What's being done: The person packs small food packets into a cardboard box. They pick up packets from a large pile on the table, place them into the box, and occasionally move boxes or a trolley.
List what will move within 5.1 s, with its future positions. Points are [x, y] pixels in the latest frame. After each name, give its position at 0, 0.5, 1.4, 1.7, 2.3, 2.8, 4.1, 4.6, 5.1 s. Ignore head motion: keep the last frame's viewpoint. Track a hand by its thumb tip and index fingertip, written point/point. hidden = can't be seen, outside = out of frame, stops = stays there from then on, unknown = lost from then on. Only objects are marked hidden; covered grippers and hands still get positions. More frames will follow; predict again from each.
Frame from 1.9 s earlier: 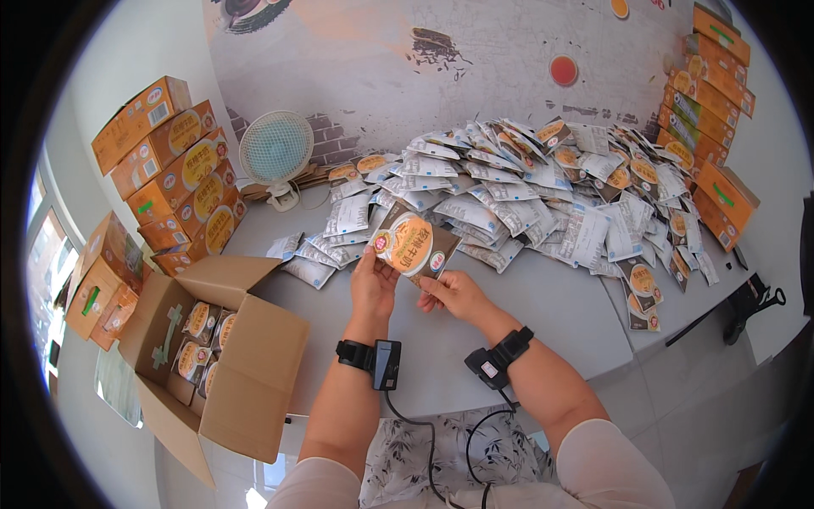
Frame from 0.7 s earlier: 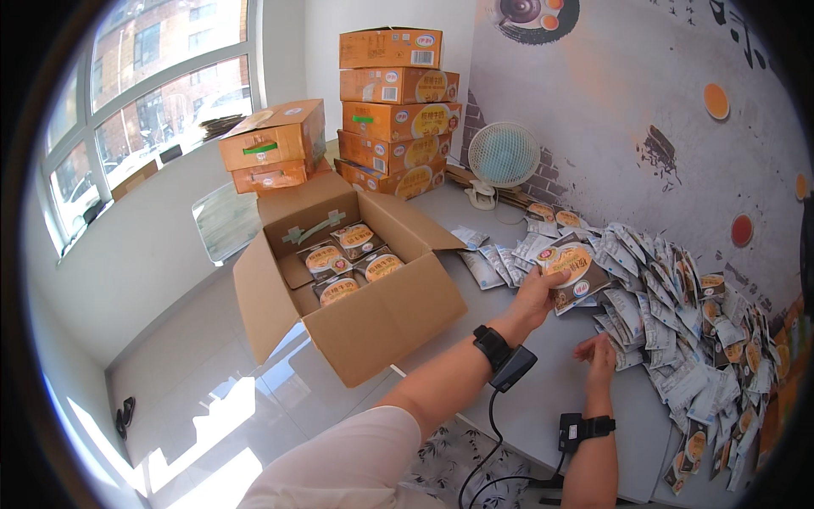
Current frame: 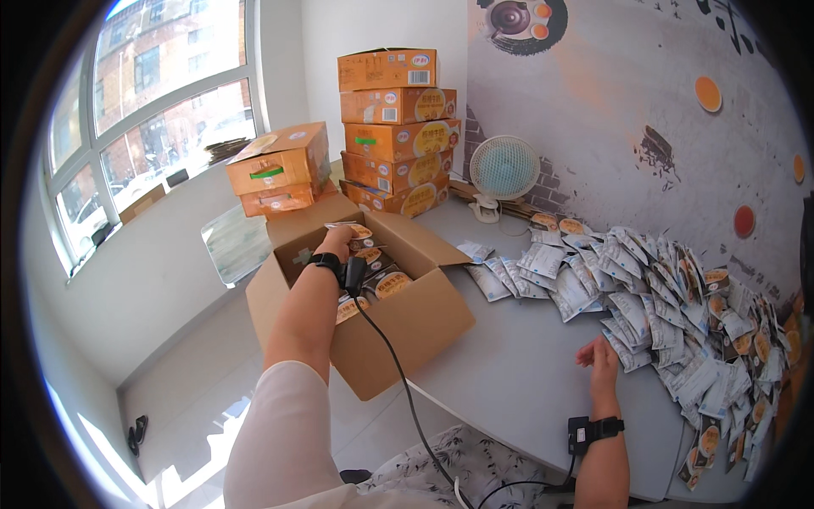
brown and orange food packet: [352, 233] [362, 250] stops
brown and orange food packet with white back: [543, 258] [543, 258] [543, 258] [546, 253] [558, 314] [553, 348] stops
left hand: [356, 232]/[356, 229] [357, 254]/[358, 256] [541, 285]/[543, 253] [533, 273]/[544, 256] [547, 280]/[549, 285] [555, 309]/[555, 317] [554, 303]/[556, 313] stops
right hand: [602, 337]/[585, 354] [603, 343]/[587, 358] [589, 336]/[573, 351] [587, 336]/[570, 350] [611, 331]/[588, 334] [559, 353]/[552, 348] stops

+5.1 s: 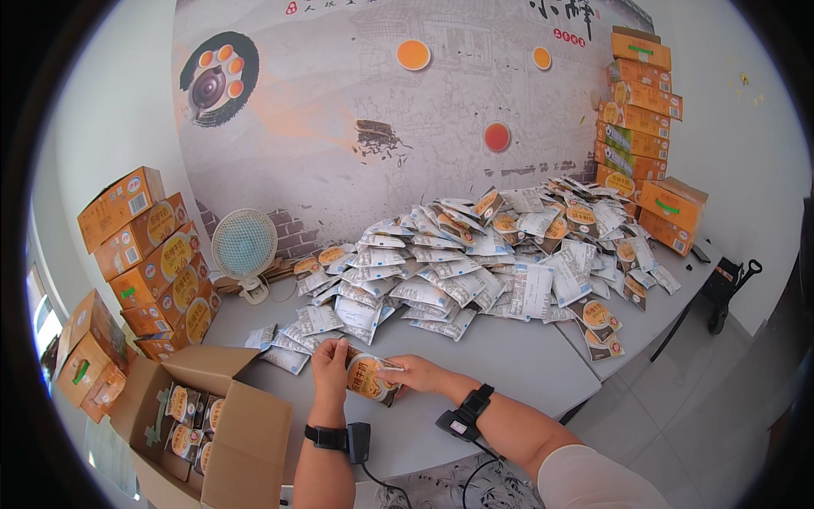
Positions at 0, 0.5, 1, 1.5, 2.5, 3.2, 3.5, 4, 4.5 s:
brown and orange food packet with white back: [373, 378] [373, 377] [374, 377] [368, 371] [400, 397] [386, 371] stops
left hand: [343, 339]/[350, 348] [344, 339]/[349, 348] [344, 340]/[350, 347] [335, 341]/[341, 346] [394, 388]/[400, 382] [379, 363]/[384, 360] stops

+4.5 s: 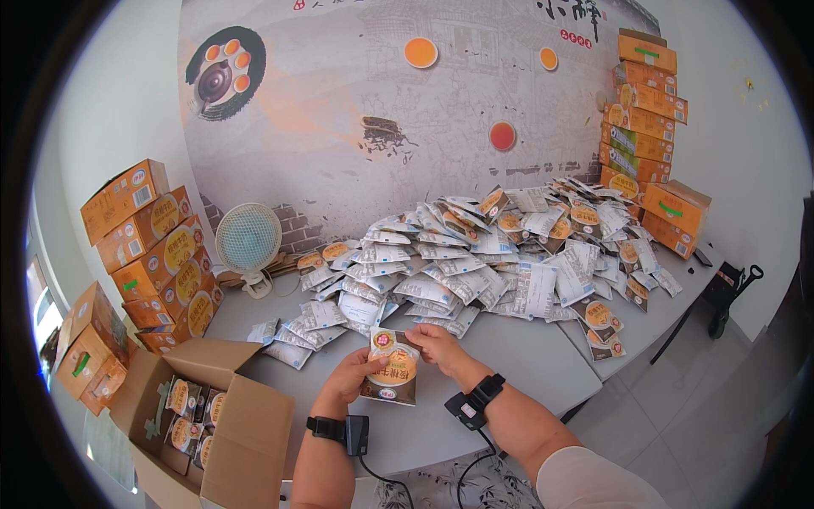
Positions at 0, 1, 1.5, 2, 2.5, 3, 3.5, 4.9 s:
brown and orange food packet with white back: [393, 366] [387, 360] [379, 352] [368, 346] [375, 342] [377, 335] [379, 336] [375, 328]
left hand: [386, 359]/[391, 355] [381, 354]/[386, 350] [369, 346]/[376, 343] [355, 340]/[364, 337] [361, 340]/[369, 338] [364, 344]/[365, 333] [366, 342]/[372, 337] [333, 331]/[368, 331]
right hand: [408, 331]/[412, 342] [408, 331]/[416, 341] [395, 344]/[404, 360] [389, 357]/[398, 373] [404, 334]/[408, 351] stops

